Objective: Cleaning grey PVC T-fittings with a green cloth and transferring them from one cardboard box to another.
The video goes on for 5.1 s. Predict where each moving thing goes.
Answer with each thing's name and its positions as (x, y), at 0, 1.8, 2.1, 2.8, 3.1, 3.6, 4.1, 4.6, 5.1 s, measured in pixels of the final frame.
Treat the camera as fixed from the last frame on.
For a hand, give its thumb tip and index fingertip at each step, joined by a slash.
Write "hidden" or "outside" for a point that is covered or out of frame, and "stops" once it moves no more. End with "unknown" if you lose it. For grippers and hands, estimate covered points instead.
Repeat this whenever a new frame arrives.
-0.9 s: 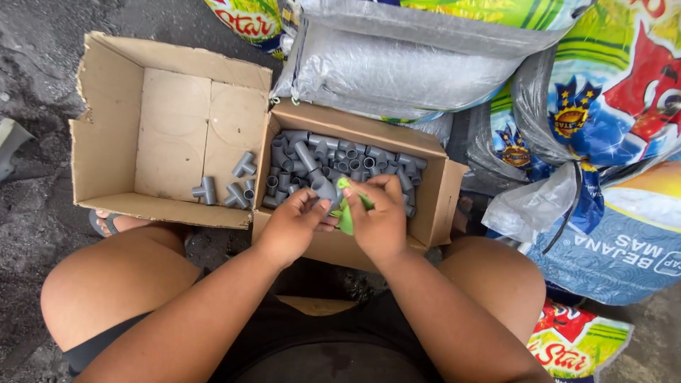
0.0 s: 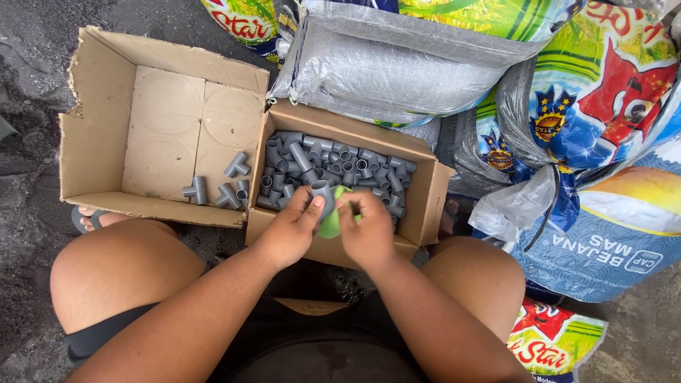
grey PVC T-fitting: (322, 199) (308, 199) (311, 200) (322, 197) (332, 193) stops
left hand: (318, 198)/(326, 199) (303, 201)/(310, 207) (306, 201)/(311, 208) (323, 205)/(326, 198) (331, 203)/(334, 185) (338, 206)/(333, 183) (323, 205)/(326, 188) (336, 218)/(330, 186) (330, 208)/(325, 181)

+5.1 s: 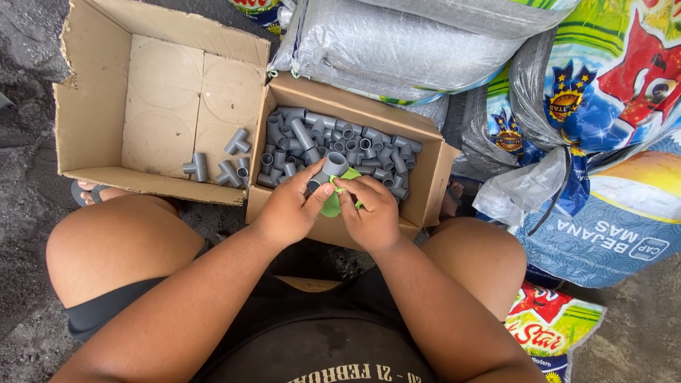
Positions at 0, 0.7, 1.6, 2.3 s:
left hand: (330, 184)/(326, 156) (331, 195)/(325, 170) (329, 189)/(324, 178) (328, 191)/(325, 173)
right hand: (343, 186)/(333, 176) (345, 186)/(336, 174) (350, 178)/(345, 169) (342, 183)/(336, 176)

